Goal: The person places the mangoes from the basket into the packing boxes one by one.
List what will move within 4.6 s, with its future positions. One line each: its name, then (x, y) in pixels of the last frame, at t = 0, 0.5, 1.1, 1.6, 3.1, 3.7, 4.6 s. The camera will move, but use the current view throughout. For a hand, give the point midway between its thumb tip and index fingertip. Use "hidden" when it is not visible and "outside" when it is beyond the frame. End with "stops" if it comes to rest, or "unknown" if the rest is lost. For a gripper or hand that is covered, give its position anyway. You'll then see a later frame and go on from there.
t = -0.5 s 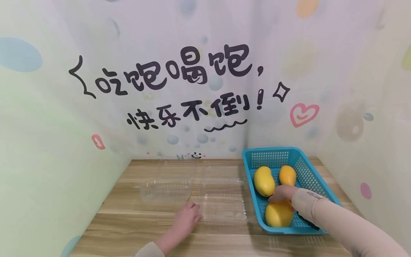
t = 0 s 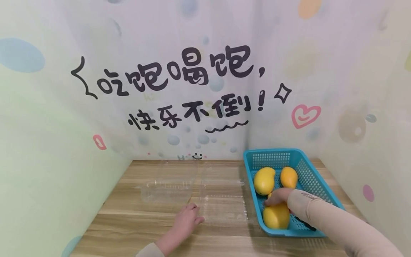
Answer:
large yellow mango: (276, 213) (275, 212) (275, 213) (275, 213) hidden (257, 171) (219, 190)

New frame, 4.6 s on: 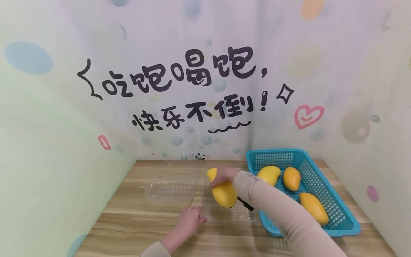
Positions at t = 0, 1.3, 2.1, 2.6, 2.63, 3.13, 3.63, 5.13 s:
large yellow mango: (222, 189) (219, 205) (222, 207) stops
right hand: (214, 182) (213, 195) (215, 202) (215, 202) (215, 201) (237, 166) (278, 159) (284, 180)

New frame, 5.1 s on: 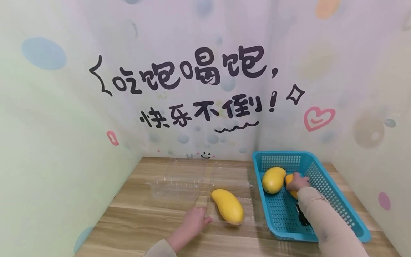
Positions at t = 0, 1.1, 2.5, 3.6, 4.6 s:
small orange mango: (293, 186) (296, 183) (269, 157) (239, 185) (244, 196)
right hand: (292, 182) (294, 178) (263, 150) (233, 182) (239, 192)

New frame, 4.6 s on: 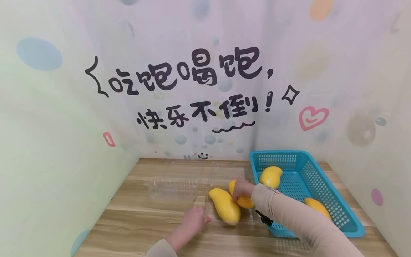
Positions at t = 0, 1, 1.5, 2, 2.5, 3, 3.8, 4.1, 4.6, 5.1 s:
small orange mango: (242, 195) (247, 205) (235, 210) stops
clear plastic clamshell box: (231, 206) (231, 206) (231, 205) (230, 206) (226, 207) (224, 207) stops
left hand: (207, 218) (207, 217) (206, 210) (204, 209) (200, 210) (196, 212) stops
right hand: (237, 191) (235, 193) (235, 178) (239, 177) (241, 177) (241, 176) (245, 170) (244, 167) (251, 163) (249, 170)

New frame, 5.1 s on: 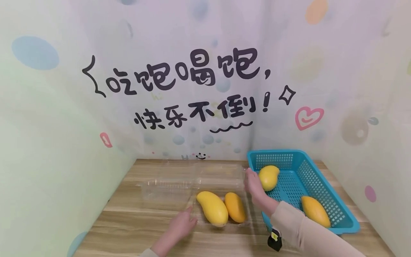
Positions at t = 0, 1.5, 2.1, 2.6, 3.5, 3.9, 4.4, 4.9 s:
left hand: (194, 212) (189, 212) (193, 217) (193, 221) (193, 222) (192, 220) (194, 214) (206, 220)
right hand: (247, 169) (246, 210) (247, 211) (248, 212) (247, 213) (248, 212) (242, 210) (250, 214)

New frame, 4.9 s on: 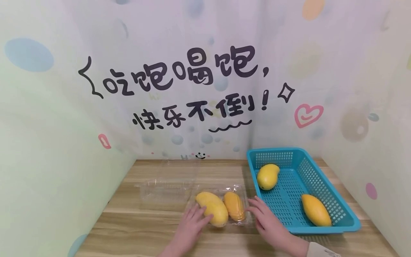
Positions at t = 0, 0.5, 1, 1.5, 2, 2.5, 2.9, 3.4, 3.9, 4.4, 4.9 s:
large yellow mango: (213, 208) (214, 207) (215, 195) (215, 182) (216, 172) stops
small orange mango: (234, 206) (236, 205) (235, 193) (234, 179) (233, 170) stops
clear plastic clamshell box: (220, 206) (221, 205) (222, 194) (220, 180) (221, 171) stops
clear plastic clamshell box: (166, 189) (166, 189) (166, 189) (166, 189) (166, 189) (166, 189) (166, 189) (168, 191) (167, 198) (166, 202) (162, 201)
left hand: (206, 221) (211, 223) (213, 208) (213, 193) (214, 182) (214, 179) (189, 162) (151, 185) (144, 195) (143, 200) (139, 200)
right hand: (250, 214) (258, 211) stops

